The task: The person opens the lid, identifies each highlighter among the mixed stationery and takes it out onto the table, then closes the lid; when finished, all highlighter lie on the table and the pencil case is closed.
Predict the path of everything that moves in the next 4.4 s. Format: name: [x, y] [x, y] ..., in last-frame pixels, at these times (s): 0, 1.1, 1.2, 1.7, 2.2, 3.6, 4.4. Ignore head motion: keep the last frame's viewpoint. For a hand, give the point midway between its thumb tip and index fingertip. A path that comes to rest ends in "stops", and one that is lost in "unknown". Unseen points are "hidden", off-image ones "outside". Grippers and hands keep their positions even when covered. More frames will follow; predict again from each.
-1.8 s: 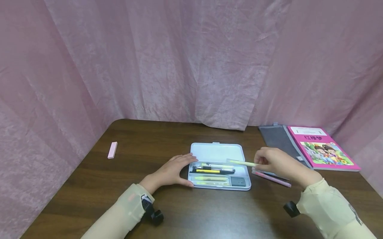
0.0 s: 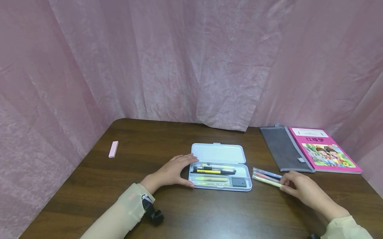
right hand: [278, 186] [279, 185] [279, 184] [274, 172] [264, 163] [227, 165] [222, 169]

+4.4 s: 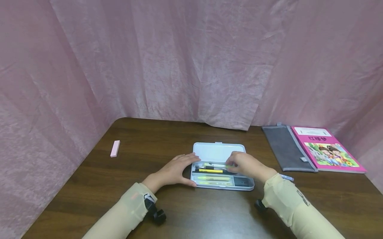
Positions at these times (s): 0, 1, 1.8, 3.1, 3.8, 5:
pale cream highlighter with black mark: [220, 165] [222, 167] [222, 166] [228, 160] [243, 160] [272, 181]
right hand: [225, 168] [227, 168] [227, 169] [234, 163] [250, 164] [278, 183]

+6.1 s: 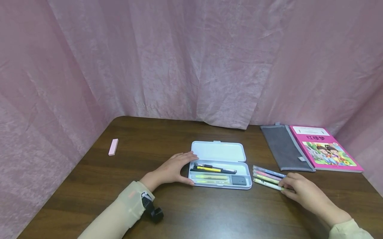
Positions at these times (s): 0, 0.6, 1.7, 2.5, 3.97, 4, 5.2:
right hand: [277, 189] [278, 189] [265, 164] [232, 165] [216, 185] stops

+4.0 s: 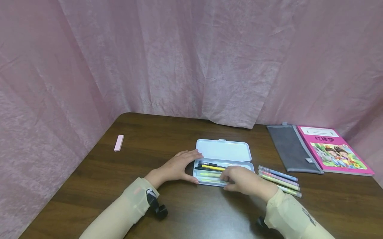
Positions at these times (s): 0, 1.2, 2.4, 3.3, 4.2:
yellow highlighter: [215, 181] [217, 179] [231, 171] [257, 172] [281, 188]
right hand: [221, 184] [220, 183] [237, 173] [262, 176] [285, 192]

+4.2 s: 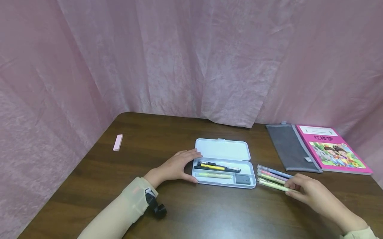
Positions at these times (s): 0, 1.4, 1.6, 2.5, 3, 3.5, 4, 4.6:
right hand: [283, 191] [284, 193] [284, 191] [271, 168] [255, 165] [242, 165] [231, 169] [219, 175]

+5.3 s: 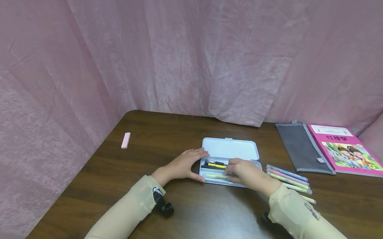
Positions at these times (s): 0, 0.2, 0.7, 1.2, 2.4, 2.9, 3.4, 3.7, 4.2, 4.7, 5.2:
yellow highlighter: [221, 177] [221, 177] [221, 177] [223, 175] [243, 170] [259, 172] [274, 179] [283, 186] [289, 193] [291, 196] [292, 198]
right hand: [224, 177] [223, 177] [224, 177] [226, 175] [250, 172] [266, 175] [280, 182] [287, 189] [294, 196] [295, 200] [294, 201]

